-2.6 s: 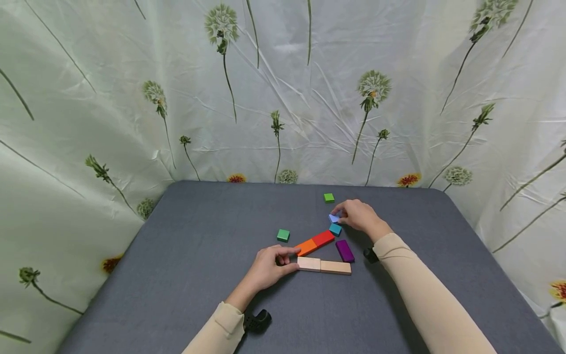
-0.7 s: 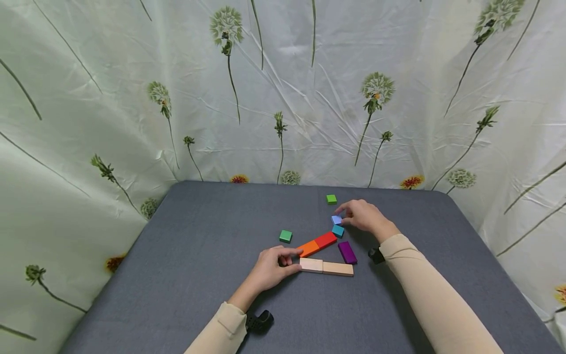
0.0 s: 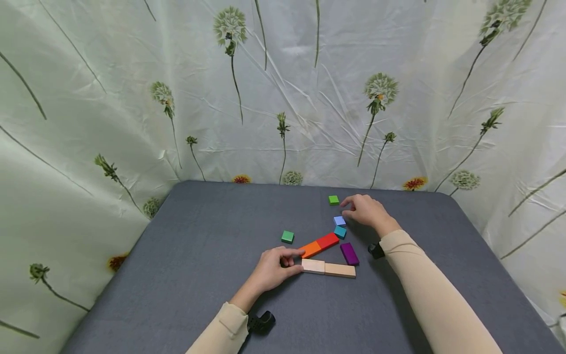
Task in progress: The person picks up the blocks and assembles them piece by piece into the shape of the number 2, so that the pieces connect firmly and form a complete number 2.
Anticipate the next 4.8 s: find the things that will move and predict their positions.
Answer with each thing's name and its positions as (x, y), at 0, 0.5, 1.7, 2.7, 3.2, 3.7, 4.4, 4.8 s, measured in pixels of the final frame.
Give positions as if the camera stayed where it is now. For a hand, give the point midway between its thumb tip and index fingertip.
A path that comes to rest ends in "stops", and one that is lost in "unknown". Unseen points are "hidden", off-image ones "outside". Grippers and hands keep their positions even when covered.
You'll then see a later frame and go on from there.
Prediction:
lime green square block: (333, 200) (333, 200) (334, 204) (334, 206) (333, 207) (331, 210) stops

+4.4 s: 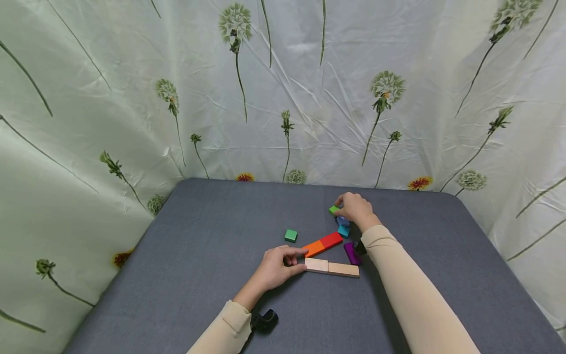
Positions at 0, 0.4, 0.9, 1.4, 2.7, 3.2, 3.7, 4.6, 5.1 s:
right hand: (334, 210) (334, 210) (333, 210) (334, 210) (337, 210) (343, 216) (347, 229) (352, 253) (356, 253)

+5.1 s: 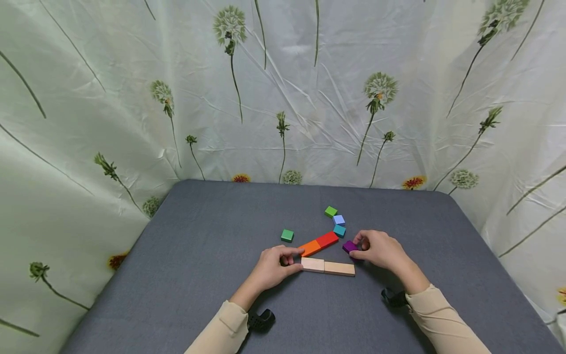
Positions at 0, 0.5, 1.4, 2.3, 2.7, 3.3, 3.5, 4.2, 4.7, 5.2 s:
purple rectangular block: (352, 249) (358, 248) (358, 249) (353, 233) (340, 224) (322, 218) (319, 218) (315, 216) stops
right hand: (352, 252) (355, 251) (358, 254) (353, 237) (340, 227) (322, 221) (319, 220) (315, 218) stops

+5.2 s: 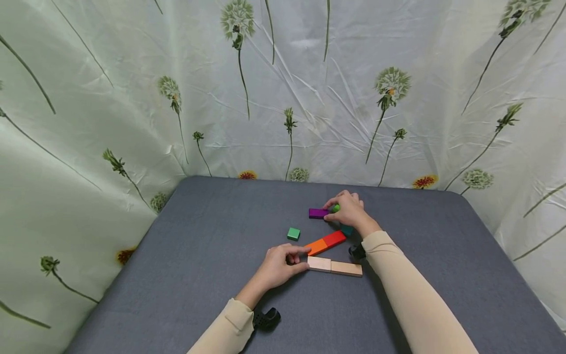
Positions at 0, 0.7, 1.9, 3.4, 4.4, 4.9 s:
right hand: (323, 214) (323, 210) (326, 208) (315, 207) (291, 235) (294, 231)

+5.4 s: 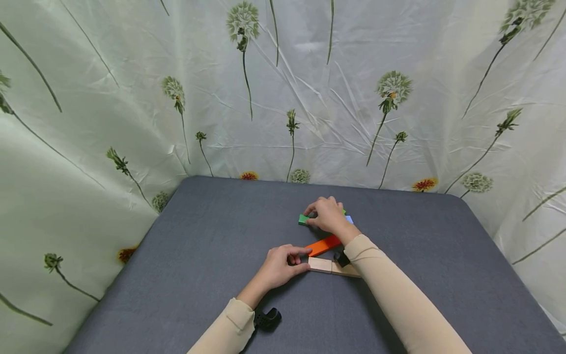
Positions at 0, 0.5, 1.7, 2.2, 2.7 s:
green square block: (303, 219) (308, 215) (307, 210) stops
right hand: (302, 221) (307, 215) (304, 211) stops

